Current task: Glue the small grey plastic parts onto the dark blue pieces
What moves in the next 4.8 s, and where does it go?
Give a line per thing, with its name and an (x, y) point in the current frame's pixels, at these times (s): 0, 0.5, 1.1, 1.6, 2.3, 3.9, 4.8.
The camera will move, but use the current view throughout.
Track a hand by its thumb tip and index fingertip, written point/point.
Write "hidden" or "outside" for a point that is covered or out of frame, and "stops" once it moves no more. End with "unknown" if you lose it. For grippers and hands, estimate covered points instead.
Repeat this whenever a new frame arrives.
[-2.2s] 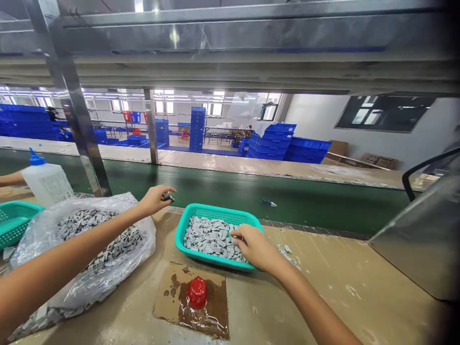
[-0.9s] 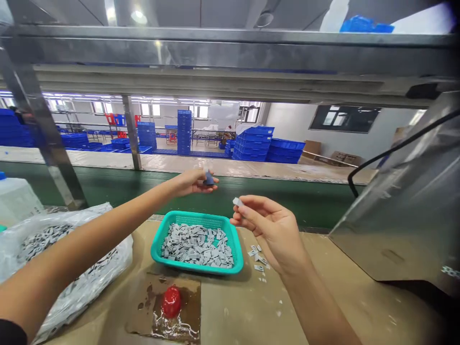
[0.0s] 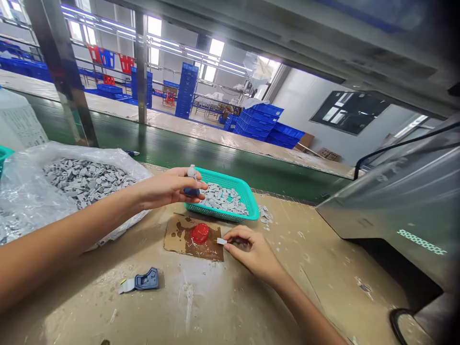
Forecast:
dark blue piece with grey tip: (192, 186) (201, 190) (211, 193) (205, 203) (206, 201) (179, 159) (146, 148)
small grey plastic part: (221, 241) (221, 242) (225, 229) (224, 229) (215, 204) hidden hidden
left hand: (205, 185)/(203, 181) (206, 196)/(214, 187) (215, 203)/(213, 195) (209, 215)/(202, 202) (216, 212)/(207, 206) (189, 151)/(186, 144) unknown
right hand: (226, 242)/(223, 242) (226, 244)/(222, 244) (229, 229)/(227, 229) (228, 230)/(225, 230) (220, 213)/(208, 209) (229, 198)/(219, 193) (240, 194)/(243, 189)

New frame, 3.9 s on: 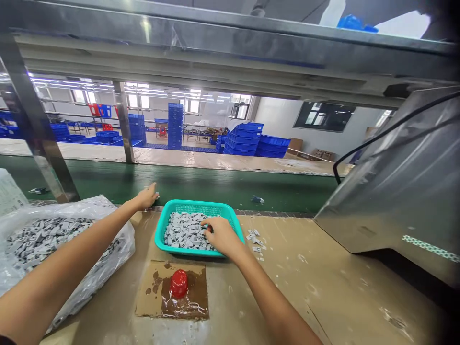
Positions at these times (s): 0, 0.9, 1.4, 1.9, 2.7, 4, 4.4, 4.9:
dark blue piece with grey tip: (156, 196) (117, 194) stops
dark blue piece with grey tip: (257, 200) (257, 200) (257, 200) (257, 200) (257, 200) (180, 243) (179, 251) (172, 225)
small grey plastic part: hidden hidden hidden hidden hidden (190, 251) (191, 268) (200, 293)
right hand: (209, 229)/(199, 226) (178, 244)/(175, 239) (166, 258)/(161, 261) (279, 211)/(267, 198) (223, 226)/(213, 221) (193, 262)/(186, 250) (202, 270)/(193, 275) (209, 291)/(202, 300)

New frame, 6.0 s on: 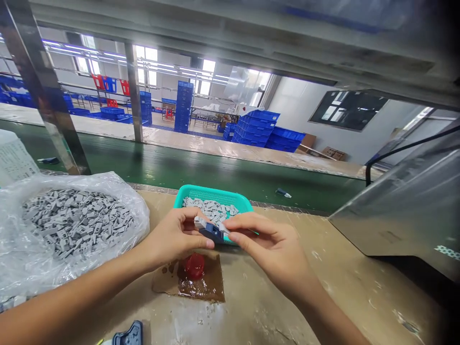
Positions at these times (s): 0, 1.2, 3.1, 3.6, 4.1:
dark blue piece with grey tip: (210, 230) (173, 187) (83, 170) stops
dark blue piece with grey tip: (283, 194) (283, 194) (183, 173) (159, 203) (178, 229)
left hand: (217, 244)/(211, 230) (177, 184)/(178, 181) (194, 175)/(191, 181) (175, 199)/(177, 190) (192, 225)/(191, 218)
right hand: (230, 229)/(227, 228) (239, 223)/(230, 224) unknown

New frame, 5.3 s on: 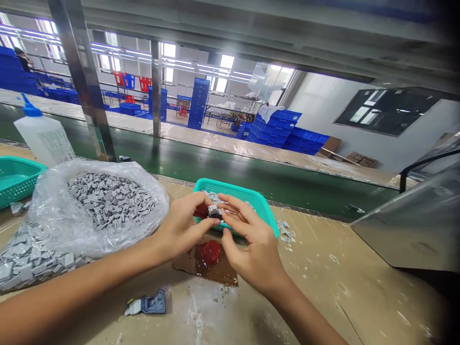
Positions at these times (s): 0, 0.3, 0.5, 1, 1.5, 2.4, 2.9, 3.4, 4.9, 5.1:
dark blue piece with grey tip: (214, 213) (205, 179) (192, 182) (199, 162) (134, 162) stops
dark blue piece with grey tip: (149, 305) (149, 305) (149, 305) (149, 305) (149, 305) (206, 225) (200, 223) (205, 226) (214, 243) (206, 207)
small grey plastic part: hidden hidden hidden hidden hidden (250, 258) (237, 265) (234, 266) (225, 245) hidden
left hand: (220, 220)/(217, 216) (210, 183)/(210, 186) (193, 180)/(193, 180) (202, 162)/(202, 166) (188, 225)/(193, 225) (211, 250)/(213, 226) (203, 216)/(213, 215) (210, 237)/(213, 224) (226, 257)/(226, 249) (213, 203)/(222, 207)
right hand: (228, 225)/(209, 218) (226, 199)/(214, 177) (256, 193)/(242, 183) (243, 217)/(236, 219) (244, 214)/(250, 214) (248, 257)/(255, 255) (238, 266)/(239, 264) (238, 267)/(234, 266) (236, 273)/(224, 240) (220, 244)/(212, 204)

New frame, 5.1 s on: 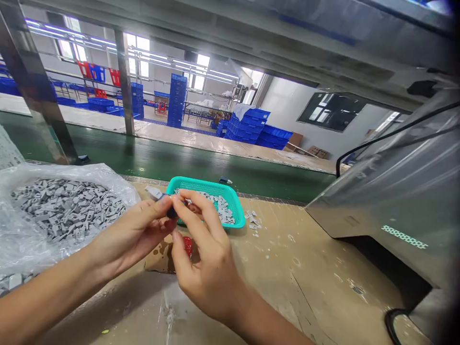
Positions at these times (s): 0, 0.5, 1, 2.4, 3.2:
dark blue piece with grey tip: (165, 203) (162, 162) hidden (121, 169) (121, 169)
dark blue piece with grey tip: (226, 181) (226, 181) (226, 181) (159, 201) (183, 241)
small grey plastic part: hidden hidden hidden (206, 253) (199, 233)
left hand: (174, 199)/(183, 201) (163, 157)/(172, 159) (175, 168)/(173, 162) (168, 200)/(169, 200) (188, 249)/(183, 243)
right hand: (179, 237)/(167, 200) (219, 201)/(208, 199) (233, 202)/(225, 202) (210, 255)/(206, 255) (200, 236)/(199, 232)

